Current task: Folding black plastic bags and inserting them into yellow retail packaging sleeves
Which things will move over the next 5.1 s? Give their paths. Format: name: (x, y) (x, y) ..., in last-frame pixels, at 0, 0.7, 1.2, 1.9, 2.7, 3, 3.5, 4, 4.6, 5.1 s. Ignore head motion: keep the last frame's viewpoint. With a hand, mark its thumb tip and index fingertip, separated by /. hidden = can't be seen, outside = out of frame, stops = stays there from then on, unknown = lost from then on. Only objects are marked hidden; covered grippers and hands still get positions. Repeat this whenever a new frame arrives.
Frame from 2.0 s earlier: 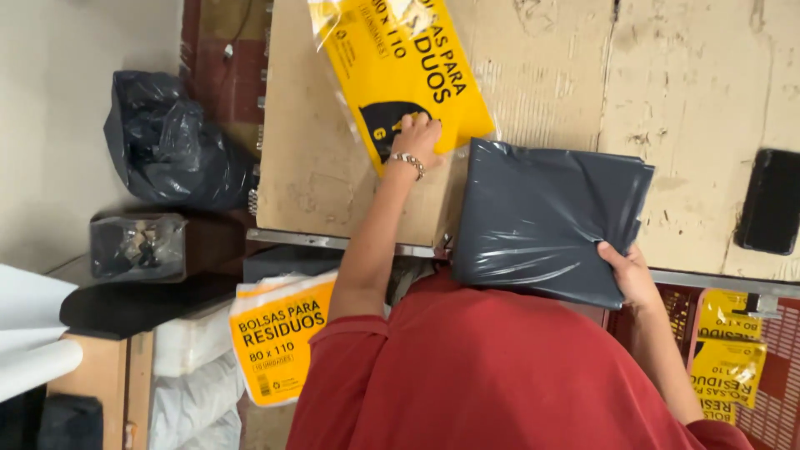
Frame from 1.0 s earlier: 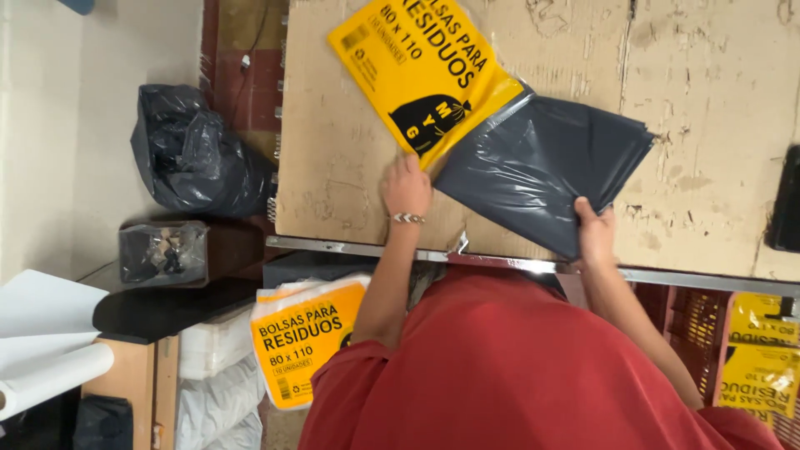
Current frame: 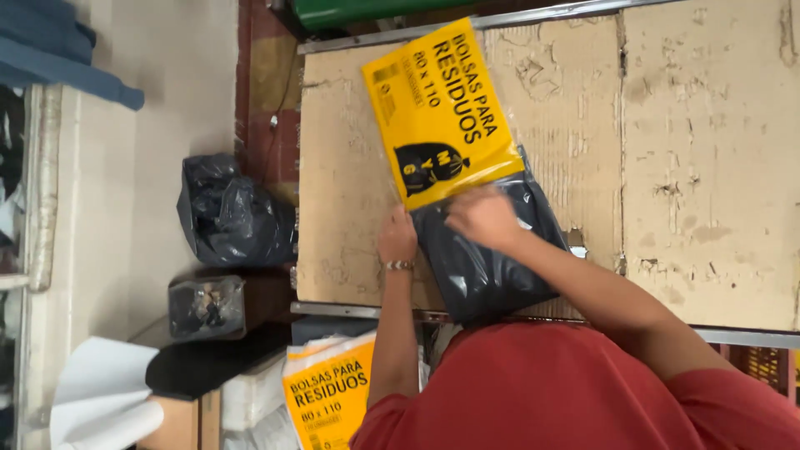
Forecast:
yellow packaging sleeve: (440, 115) (500, 164) (543, 152) (680, 297) outside outside outside hidden hidden hidden
black plastic bags: (490, 250) (514, 273) (530, 232) (707, 350) outside hidden hidden hidden hidden hidden
left hand: (404, 212)/(400, 210) (442, 269)/(451, 250) (457, 243)/(463, 226) (512, 328)/(519, 315) (579, 341)/(589, 338) (564, 335)/(571, 329) (517, 279)/(523, 273) (485, 169)/(487, 162) (441, 12)/(455, 18) (420, 77)/(424, 80)
right hand: (450, 221)/(450, 202) (578, 241)/(580, 243) (604, 232)/(599, 233) (634, 307)/(609, 302) outside outside (627, 327)/(626, 333) (598, 211)/(603, 212) (606, 205)/(606, 211) (620, 197)/(617, 199)

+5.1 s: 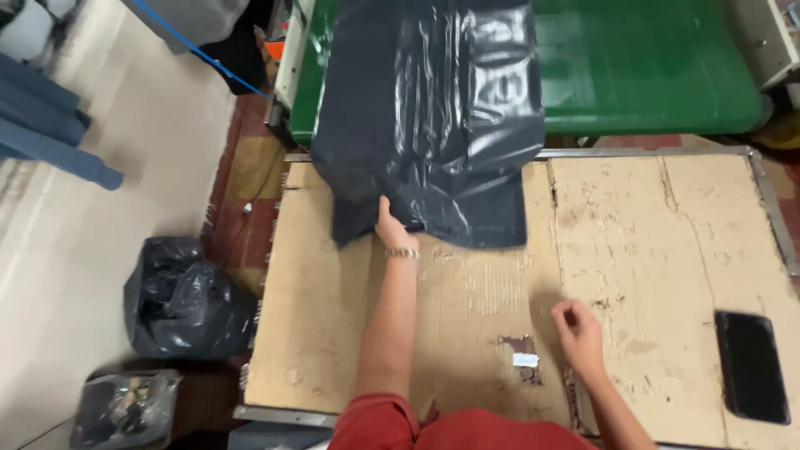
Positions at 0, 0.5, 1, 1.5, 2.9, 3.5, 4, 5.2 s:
black plastic bags: (428, 119) (400, 345) (452, 262) (451, 254) (461, 280) (471, 259) (469, 274) (481, 306)
left hand: (385, 196)/(389, 197) outside (329, 203)/(319, 174) (321, 346)/(314, 361) (401, 235)/(388, 207) (381, 184)/(394, 181) (336, 208)/(327, 207) (336, 348)/(341, 342)
right hand: (555, 310)/(552, 312) (562, 363)/(556, 359) (608, 245)/(602, 252) (590, 336)/(596, 351) (490, 228)/(498, 201) (537, 160)/(548, 152) (569, 216)/(553, 200) (592, 353)/(590, 357)

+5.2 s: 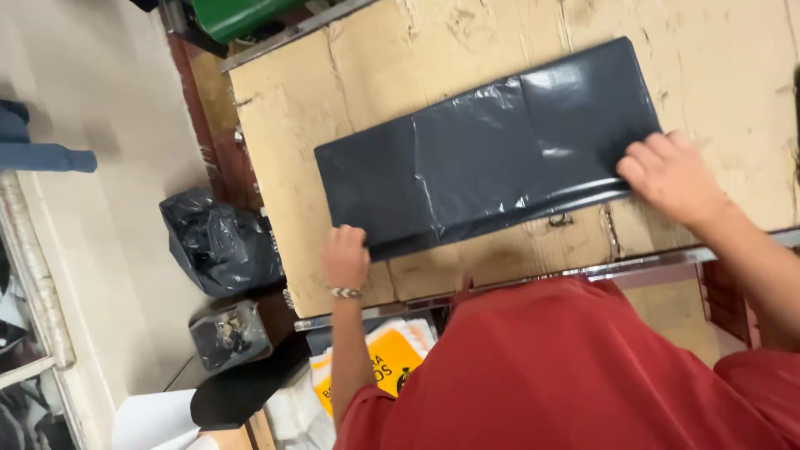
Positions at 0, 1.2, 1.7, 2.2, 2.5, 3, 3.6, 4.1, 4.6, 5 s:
yellow packaging sleeve: (381, 369) (381, 369) (381, 369) (381, 369) (381, 369) (381, 369) (372, 395) (370, 397) (367, 403) (254, 393)
black plastic bags: (488, 153) (496, 157) (503, 214) (538, 165) (551, 173) (482, 173) (477, 180) (478, 168) (460, 185) (488, 171)
left hand: (356, 245)/(358, 238) (420, 224)/(388, 182) (477, 267)/(469, 262) (456, 177)/(444, 182) (500, 143)/(482, 128) (367, 310)/(368, 311) (423, 356)/(420, 362) (410, 360)/(409, 359) (357, 406)/(358, 403) (245, 397)/(246, 392)
right hand: (635, 160)/(632, 165) (550, 123)/(585, 69) (467, 299)/(466, 280) (564, 239)/(559, 222) (625, 198)/(639, 179) (521, 161)/(518, 147) (518, 166)/(509, 148) (526, 157)/(524, 143) (507, 176)/(496, 164) (534, 162)/(530, 152)

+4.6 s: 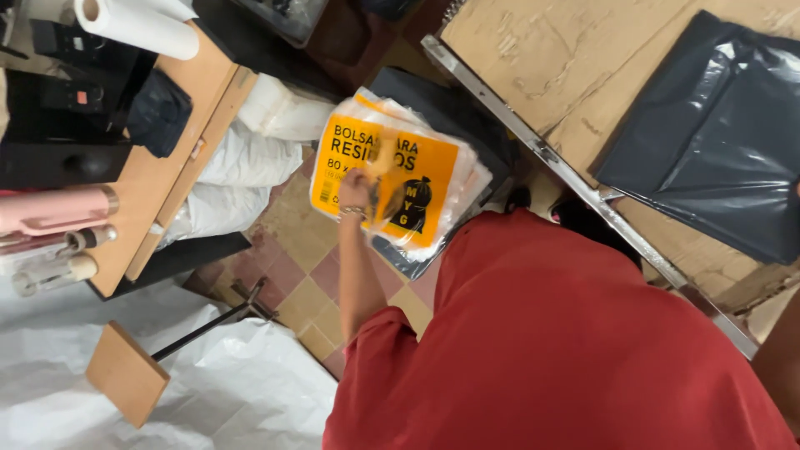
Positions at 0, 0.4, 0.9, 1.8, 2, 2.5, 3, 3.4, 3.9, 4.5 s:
yellow packaging sleeve: (375, 181) (390, 47) outside outside outside outside outside outside outside outside
black plastic bags: (715, 138) (748, 158) (736, 262) (791, 180) (754, 158) (715, 173) (755, 186) (767, 298) (783, 449) outside
left hand: (363, 174)/(366, 173) (376, 39)/(382, 36) outside (664, 72)/(676, 54) (653, 51)/(670, 26) (646, 83)/(678, 67) (675, 124)/(719, 110) (651, 172)/(678, 167) (676, 223)/(702, 216) (740, 277)/(756, 270)
right hand: (778, 182)/(774, 162) outside (780, 324)/(762, 315) (769, 221)/(740, 227) (764, 228)/(743, 232) outside outside (734, 249)/(697, 237) outside outside

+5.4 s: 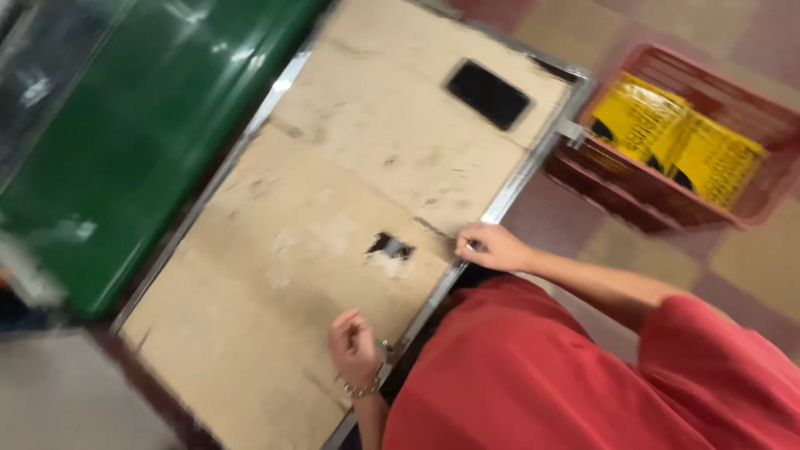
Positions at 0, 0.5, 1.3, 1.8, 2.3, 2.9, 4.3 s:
black plastic bags: hidden outside outside outside outside outside (97, 390)
left hand: (359, 324)/(356, 313) (313, 335)/(313, 334) (314, 332)/(316, 346) (304, 301)/(305, 303) (225, 216)/(227, 217) (189, 288)/(197, 278) (281, 412)/(292, 430)
right hand: (457, 250)/(465, 254) (363, 211)/(358, 186) (363, 207)/(357, 183) (365, 208)/(359, 185) (362, 204)/(354, 183) (361, 213)/(353, 188) (396, 191)/(411, 194)

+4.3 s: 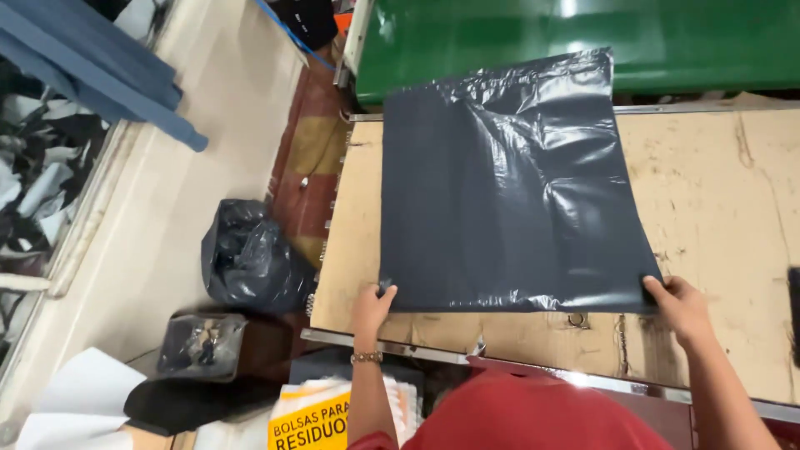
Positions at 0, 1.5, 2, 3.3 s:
black plastic bags: (506, 194) (544, 127) (520, 135) (577, 199)
left hand: (394, 286)/(383, 303) (385, 146)/(420, 152) (394, 173)/(384, 167) (431, 306)/(433, 286)
right hand: (649, 276)/(655, 292) (607, 137)/(617, 130) (613, 151)/(605, 150) (614, 316)/(621, 300)

